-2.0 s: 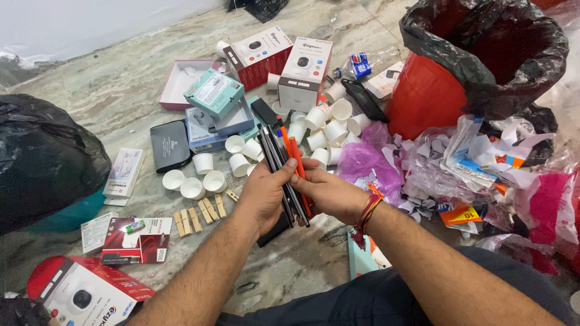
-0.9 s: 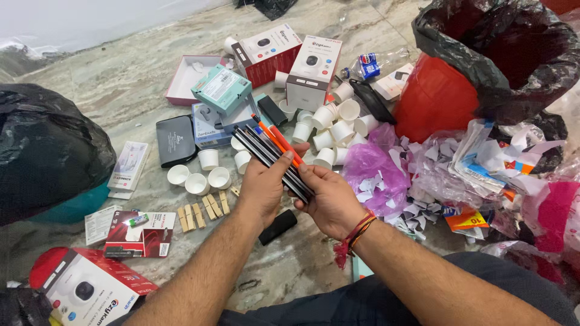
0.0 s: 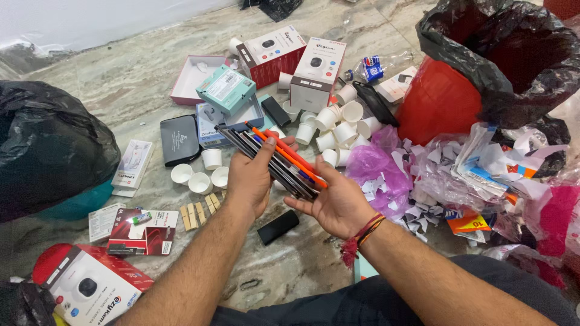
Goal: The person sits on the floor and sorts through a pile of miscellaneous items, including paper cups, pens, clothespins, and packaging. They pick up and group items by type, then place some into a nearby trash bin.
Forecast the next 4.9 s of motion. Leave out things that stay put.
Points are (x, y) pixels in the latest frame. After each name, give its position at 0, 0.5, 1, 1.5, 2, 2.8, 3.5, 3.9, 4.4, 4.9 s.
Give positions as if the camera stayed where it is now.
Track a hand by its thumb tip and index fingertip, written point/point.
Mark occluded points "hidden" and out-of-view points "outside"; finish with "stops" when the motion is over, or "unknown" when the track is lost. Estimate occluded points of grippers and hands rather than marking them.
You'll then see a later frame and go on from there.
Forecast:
bundle of pens and pencils: (274, 162) (276, 161) (276, 159) (275, 158) (265, 155) (270, 158) (270, 157) (265, 157) (259, 159) (261, 158)
red pen: (290, 152) (293, 152) (291, 149) (285, 148) (279, 146) (287, 148) (287, 147) (292, 140) (284, 153) (282, 153)
orange pencil: (286, 157) (283, 150) (281, 148) (276, 147) (267, 145) (275, 147) (276, 144) (278, 134) (273, 148) (272, 152)
left hand: (270, 139)/(279, 135) (287, 150)/(286, 136) (288, 151)/(285, 138) (279, 143)/(284, 138) (272, 137)/(273, 131) (277, 140)/(285, 138) (277, 140)/(283, 129) (269, 137)/(277, 129) (255, 135)/(272, 131) (263, 134)/(276, 130)
right hand: (321, 158)/(301, 165) (325, 157)/(296, 161) (321, 156)/(299, 160) (312, 163)/(307, 165) (312, 163)/(305, 162) (303, 171)/(308, 157) (304, 168)/(303, 165) (305, 165)/(305, 162) (302, 172)/(300, 168) (298, 175)/(298, 170)

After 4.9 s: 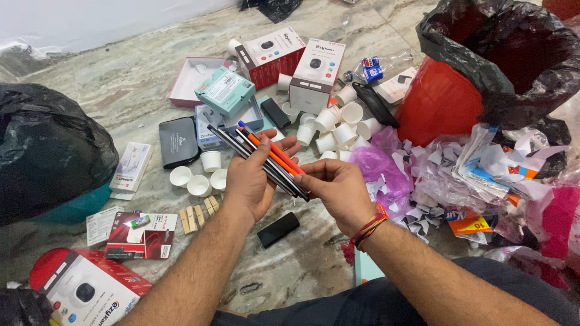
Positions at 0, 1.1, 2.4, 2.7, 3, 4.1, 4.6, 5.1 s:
bundle of pens and pencils: (261, 160) (274, 166) (276, 160) (278, 162) (277, 162) (268, 170) (67, 171) outside
dark pencil: hidden hidden hidden hidden hidden hidden (20, 213) outside
red pen: (283, 156) (287, 148) (292, 145) (291, 147) (289, 147) (281, 158) (94, 154) outside
blue-capped pen: (266, 148) (278, 149) (284, 147) (284, 151) (284, 151) hidden (65, 151) outside
orange pencil: (273, 155) (290, 169) (284, 152) (285, 156) (284, 156) hidden (53, 145) outside
left hand: (263, 137)/(276, 132) (278, 141)/(284, 135) (289, 144)/(295, 135) (276, 137)/(286, 132) (276, 136)/(284, 133) (276, 145)/(286, 147) (58, 184)/(91, 176) outside
right hand: (299, 177)/(298, 172) (304, 168)/(300, 166) (320, 162)/(304, 164) (319, 163)/(302, 164) (317, 160)/(301, 164) (276, 181)/(271, 199) (86, 197)/(106, 217) outside

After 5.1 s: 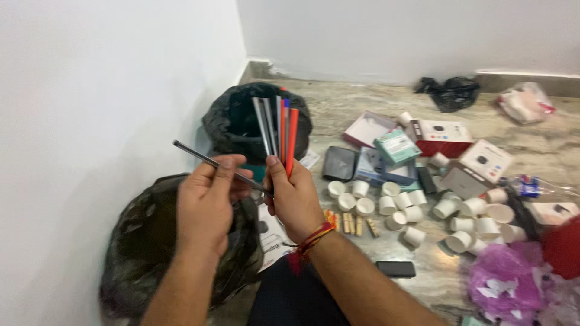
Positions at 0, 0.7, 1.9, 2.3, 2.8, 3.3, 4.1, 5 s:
bundle of pens and pencils: (275, 138) (245, 171) (242, 174) (241, 173) (228, 179) (252, 169) (233, 178) (253, 170)
dark pencil: hidden hidden hidden hidden (213, 183) (152, 193) hidden hidden
dark pencil: hidden hidden hidden hidden hidden hidden (225, 181) (153, 195)
red pen: (292, 141) (259, 179) (254, 179) (253, 179) (244, 185) (261, 176) (247, 184) (260, 174)
blue-capped pen: (286, 131) (251, 168) (245, 171) (244, 171) (235, 178) (253, 167) (234, 180) (249, 170)
orange pencil: (282, 136) (249, 162) (239, 167) (239, 167) (229, 172) (252, 160) (231, 170) (250, 161)
left hand: (229, 159)/(241, 161) (170, 219)/(154, 202) (159, 191)/(157, 180) (174, 192)/(173, 183) (208, 179)/(211, 174) (150, 181)/(147, 172) (223, 178)/(225, 174) (152, 188)/(153, 182)
right hand: (271, 159)/(268, 178) (243, 194)/(244, 200) (240, 196)/(244, 212) (239, 197)/(243, 213) (235, 203)/(235, 217) (250, 192)/(251, 205) (239, 201)/(238, 214) (250, 191)/(247, 203)

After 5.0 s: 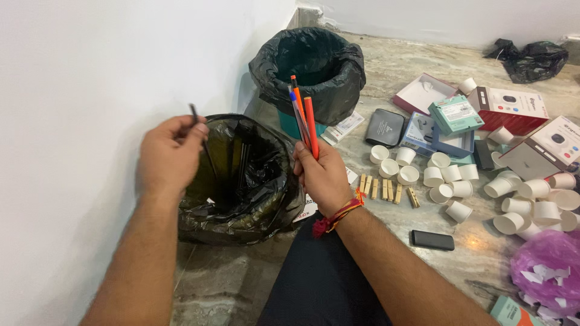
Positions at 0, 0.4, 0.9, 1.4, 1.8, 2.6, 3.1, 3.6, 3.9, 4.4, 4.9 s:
bundle of pens and pencils: (304, 122) (301, 120) (288, 129) (303, 126) (279, 135) hidden hidden hidden hidden hidden hidden
dark pencil: hidden (295, 120) (259, 125) (205, 138) hidden hidden hidden hidden hidden hidden hidden
red pen: (312, 128) (311, 129) (298, 134) (310, 133) (289, 142) (248, 147) (258, 159) (226, 193) stops
blue-capped pen: (300, 122) (299, 123) (287, 129) (300, 127) (277, 135) (234, 146) (164, 138) (173, 147) (194, 151) (224, 159) (254, 124)
orange pencil: (302, 113) (299, 113) (284, 122) (299, 118) (274, 128) (232, 151) (162, 141) (172, 150) (192, 154) (217, 159) (168, 158)
left hand: (203, 133)/(203, 128) (229, 131)/(229, 121) (264, 127)/(268, 125) (209, 143)/(203, 139) (250, 130)/(248, 107) (242, 141)/(239, 133) (180, 126)/(172, 122) (184, 139)/(178, 133) (201, 149)/(200, 141) (225, 156)/(225, 147) (174, 150)/(170, 139)
right hand: (299, 144)/(295, 157) (296, 145)/(290, 160) (288, 153)/(282, 163) (299, 148)/(293, 160) (280, 163)/(274, 173) (283, 167)/(276, 176) (288, 159)/(287, 156) (270, 165)/(264, 137) (273, 166)/(273, 147) (269, 172)/(268, 162) (288, 151)/(289, 149)

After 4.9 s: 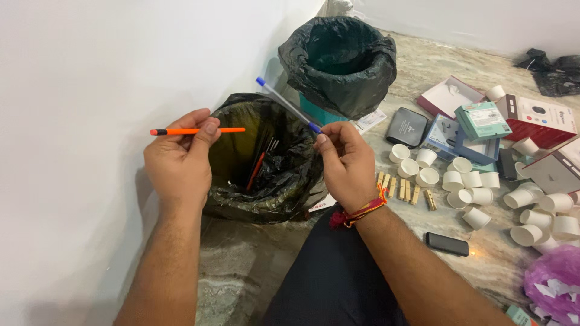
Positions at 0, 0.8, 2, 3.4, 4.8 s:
orange pencil: (198, 131) (205, 128) (293, 152) (284, 149) hidden
bunch of wooden clothespins: (399, 188) (399, 188) (399, 188) (399, 188) (431, 196)
left hand: (211, 122)/(207, 112) (215, 123)/(210, 114) (295, 153)/(295, 120) (435, 171)/(424, 162) (437, 225)/(414, 182)
right hand: (320, 136)/(321, 135) (308, 148)/(316, 111) (317, 147)/(311, 146) (545, 220)/(533, 211) (486, 224)/(481, 219)

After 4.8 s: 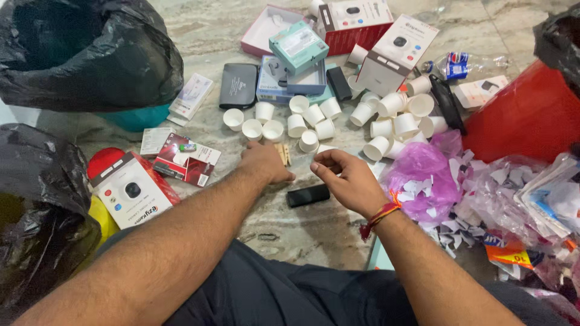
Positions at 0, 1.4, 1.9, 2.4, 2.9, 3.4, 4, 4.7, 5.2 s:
bunch of wooden clothespins: (278, 153) hidden hidden hidden hidden hidden hidden (259, 134) (277, 123)
left hand: (294, 180)/(262, 144) (301, 164)/(283, 138) (306, 168)/(290, 142) (308, 170)/(290, 142) (299, 164)/(288, 142) (293, 163)/(289, 144) (300, 153)/(294, 131) (270, 129)/(270, 114) (287, 115)/(286, 106)
right hand: (315, 168)/(317, 161) (320, 165)/(326, 148) (318, 173)/(324, 153) (317, 177)/(321, 156) (317, 177)/(323, 156) (319, 178)/(326, 156) (348, 148)/(347, 144) (319, 162)/(318, 155) (303, 172)/(299, 168)

